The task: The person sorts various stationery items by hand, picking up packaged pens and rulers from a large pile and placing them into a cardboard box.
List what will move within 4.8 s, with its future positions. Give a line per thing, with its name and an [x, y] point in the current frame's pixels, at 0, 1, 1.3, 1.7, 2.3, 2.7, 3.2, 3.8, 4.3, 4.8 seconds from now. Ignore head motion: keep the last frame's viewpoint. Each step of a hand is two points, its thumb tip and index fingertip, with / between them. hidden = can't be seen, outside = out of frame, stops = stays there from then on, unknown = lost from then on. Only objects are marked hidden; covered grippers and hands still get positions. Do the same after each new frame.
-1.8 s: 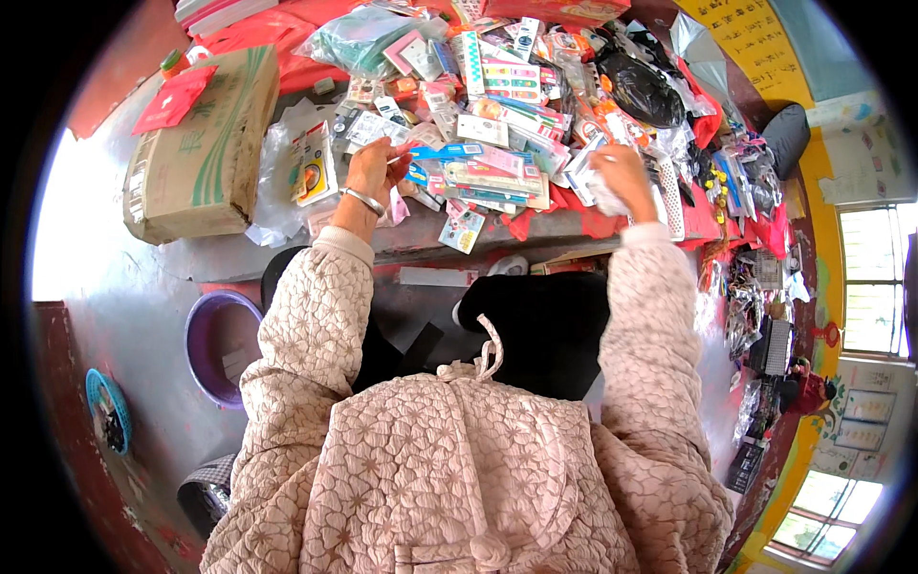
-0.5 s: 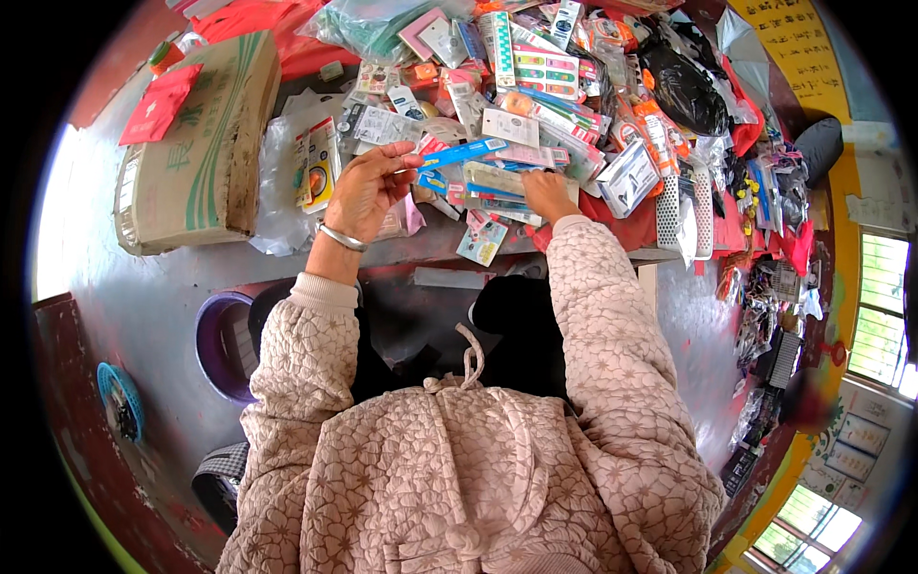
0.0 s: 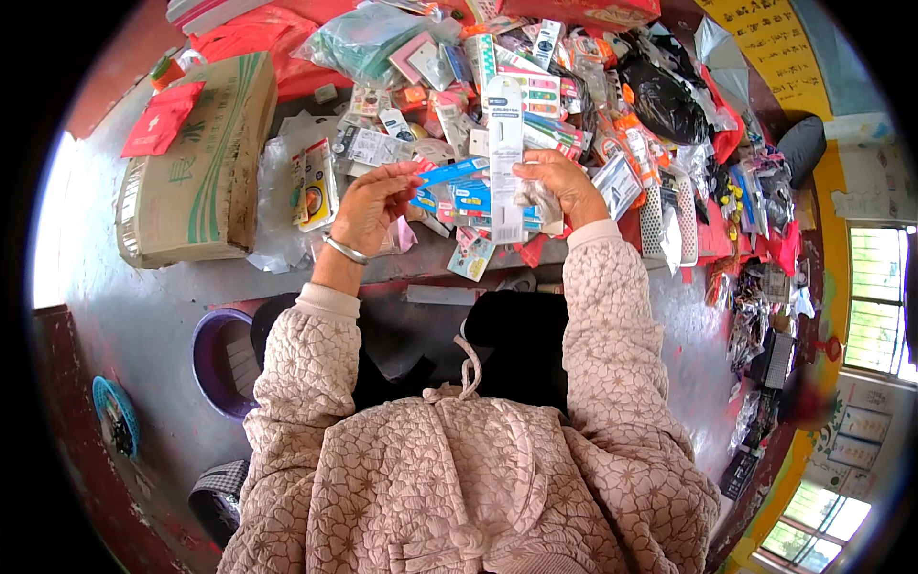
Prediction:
clear packaged ruler: [505, 161] [428, 181] [402, 189] [445, 252] [382, 166] [386, 184] [443, 243] [447, 261] [430, 228] [417, 215]
crumpled whitish wiping cloth: [536, 198] [501, 231] [485, 246] [457, 150] [493, 191] [514, 217] [459, 189] [553, 129] [436, 211] [503, 148]
blue pencil pack: [453, 171] [442, 186] stops
left hand: [403, 175]/[415, 168] [403, 160]/[398, 143] [392, 161]/[402, 137] [454, 229]/[467, 212] [384, 166]/[412, 157] [365, 151]/[393, 136] [427, 199]/[458, 204] [450, 280]/[479, 214] [436, 239]/[441, 196] [431, 209]/[442, 179]
right hand: [516, 168]/[509, 166] [454, 217]/[461, 215] [454, 216]/[458, 204] [465, 142]/[463, 120] [404, 210]/[408, 203] [499, 191]/[508, 193] [455, 167]/[462, 157] [543, 121]/[554, 114] [445, 224]/[437, 208] [529, 139]/[519, 121]

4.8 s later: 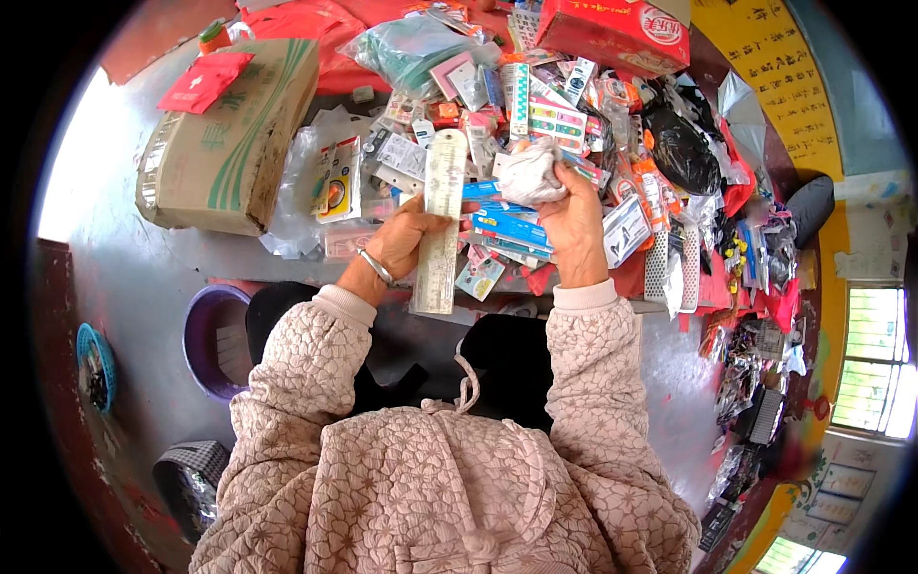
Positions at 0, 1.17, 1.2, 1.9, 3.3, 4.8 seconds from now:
clear packaged ruler: [440, 221] [456, 257] [456, 258] [507, 216] [455, 227] [476, 258]
crumpled whitish wiping cloth: [528, 172] [491, 176] [496, 177] [586, 168] [476, 185] hidden
left hand: [453, 219]/[466, 193] [475, 243]/[488, 232] [474, 250]/[488, 233] [465, 250]/[471, 243] [469, 234]/[467, 216] [481, 266]/[483, 266]
right hand: [554, 166]/[546, 148] [480, 184]/[499, 182] [484, 183]/[505, 179] [573, 162]/[584, 157] [471, 199]/[481, 173] [487, 188]/[481, 187]

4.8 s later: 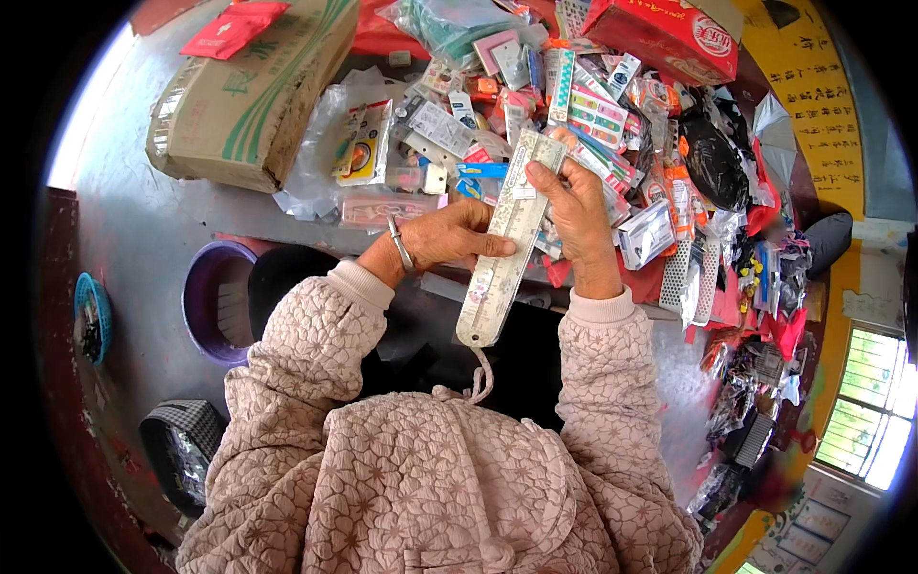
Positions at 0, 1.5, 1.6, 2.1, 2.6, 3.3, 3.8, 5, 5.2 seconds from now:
clear packaged ruler: [511, 238] [503, 132] [516, 132] [527, 141] [553, 148] [551, 167] [520, 120] [557, 351] [567, 353]
crumpled whitish wiping cloth: hidden [531, 184] [544, 185] [553, 188] [577, 183] [616, 187] hidden hidden hidden
left hand: [517, 247]/[516, 248] [469, 147]/[476, 135] [460, 148]/[470, 138] [453, 155]/[465, 145] [437, 149]/[454, 141] [475, 183]/[476, 189] [440, 158]/[444, 161] [418, 218]/[418, 218] [426, 223]/[425, 224]
right hand: [533, 166]/[525, 165] [556, 136]/[536, 140] [569, 135]/[549, 142] [577, 144]/[563, 165] [593, 141]/[580, 167] [638, 149]/[632, 179] [524, 148]/[518, 160] [566, 353]/[562, 356] [570, 355]/[572, 356]

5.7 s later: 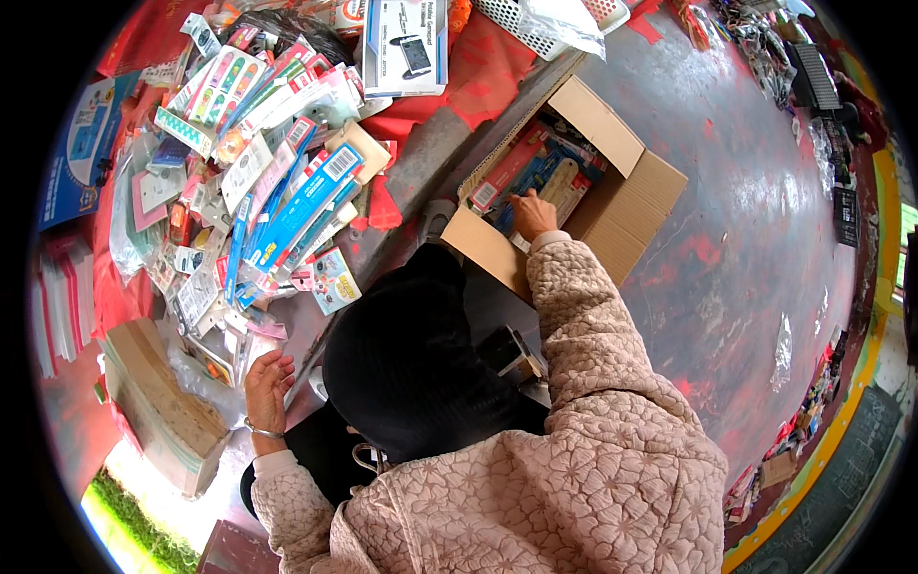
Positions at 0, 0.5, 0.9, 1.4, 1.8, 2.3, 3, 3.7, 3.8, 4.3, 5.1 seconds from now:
pink pencil pack: [287, 152] [287, 152] [287, 152] [287, 152] [287, 152] [287, 152] [299, 140] [269, 147] [272, 144] [276, 142] [229, 354]
left hand: [274, 360]/[278, 351] [279, 361]/[284, 354] [276, 345]/[291, 350] [329, 352]/[336, 345] [336, 348]/[340, 339] [331, 343]/[336, 337] [331, 352]/[333, 343] [332, 355]/[333, 345] [333, 354]/[334, 344] [321, 349]/[323, 335] [211, 345]/[212, 326]
right hand: [522, 209]/[510, 194] [527, 215]/[532, 207] [513, 129]/[519, 141] [294, 178]/[302, 172] [323, 178]/[318, 174] [333, 180]/[327, 175] [283, 169]/[281, 165] [251, 140]/[259, 138] [256, 142]/[267, 138] [267, 138]/[271, 130] [232, 200]/[237, 199]

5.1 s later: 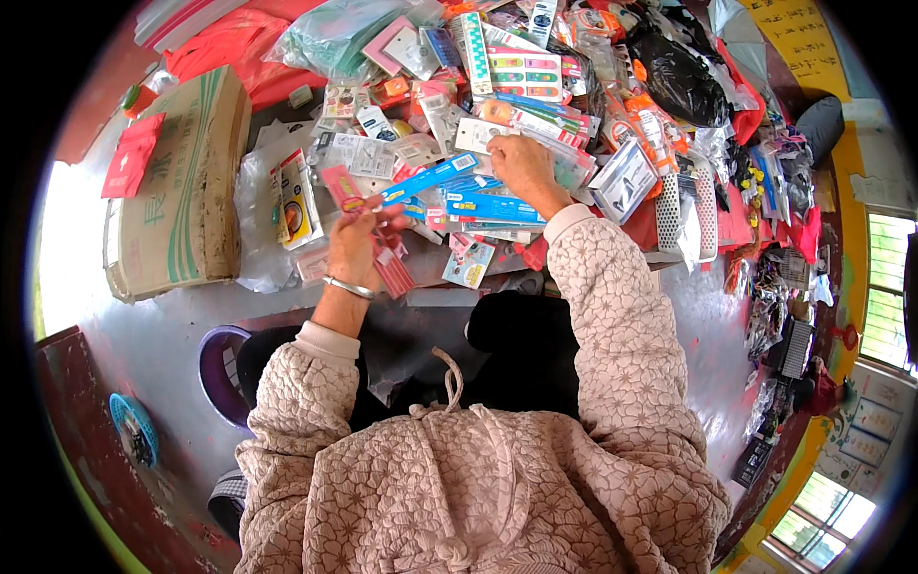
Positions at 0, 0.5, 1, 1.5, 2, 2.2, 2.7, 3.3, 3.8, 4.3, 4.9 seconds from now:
crumpled whitish wiping cloth: hidden hidden [481, 197] [464, 218] hidden hidden hidden hidden [403, 196] [382, 171] [401, 179]
blue pencil pack: [429, 178] [428, 170] [411, 154] [391, 231] [429, 353] [369, 313] [346, 316] [332, 328] [371, 262] [357, 235] [363, 241]
pink pencil pack: [367, 230] [345, 228] [366, 217] [365, 243] [416, 379] [364, 346] [356, 358] [347, 374] hidden hidden hidden
left hand: [368, 208]/[382, 198] [348, 205]/[362, 194] [368, 187]/[382, 173] [401, 244]/[403, 202] [418, 377]/[436, 320] [365, 328]/[366, 285] [345, 318]/[349, 290] [330, 312]/[338, 293] [384, 230]/[390, 229] [381, 192]/[373, 194] [375, 213]/[378, 202]
right hand: [492, 152]/[489, 154] [471, 157]/[464, 154] [449, 176]/[447, 175] [433, 208]/[448, 198] [431, 168]/[442, 164] [452, 136]/[442, 167] [389, 159]/[395, 184] [376, 201]/[386, 238] [393, 205]/[408, 176] [412, 195]/[413, 184] [430, 189]/[429, 186]

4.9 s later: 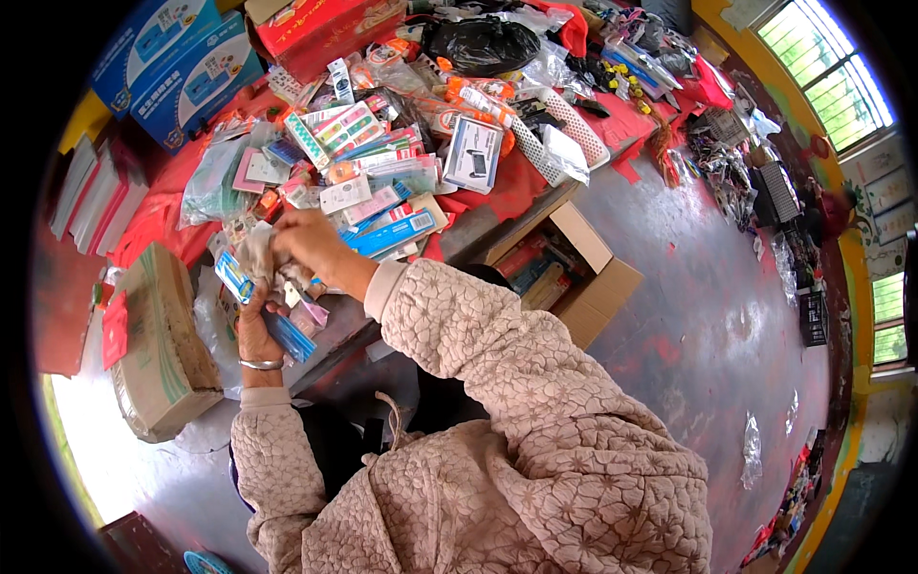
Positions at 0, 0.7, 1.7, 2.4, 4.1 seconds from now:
crumpled whitish wiping cloth: [255, 250] [271, 255] [236, 300] [265, 274] [260, 301]
blue pencil pack: [262, 306] [241, 303] [206, 300] [242, 302] [263, 293]
left hand: [260, 283]/[263, 277] [250, 287]/[244, 278] [215, 298]/[227, 270] [210, 281]/[230, 251] [296, 316]/[295, 292]
right hand: [276, 246]/[276, 245] [268, 244]/[280, 221] [261, 351]/[246, 330] [259, 300]/[257, 291] [262, 301]/[240, 290]

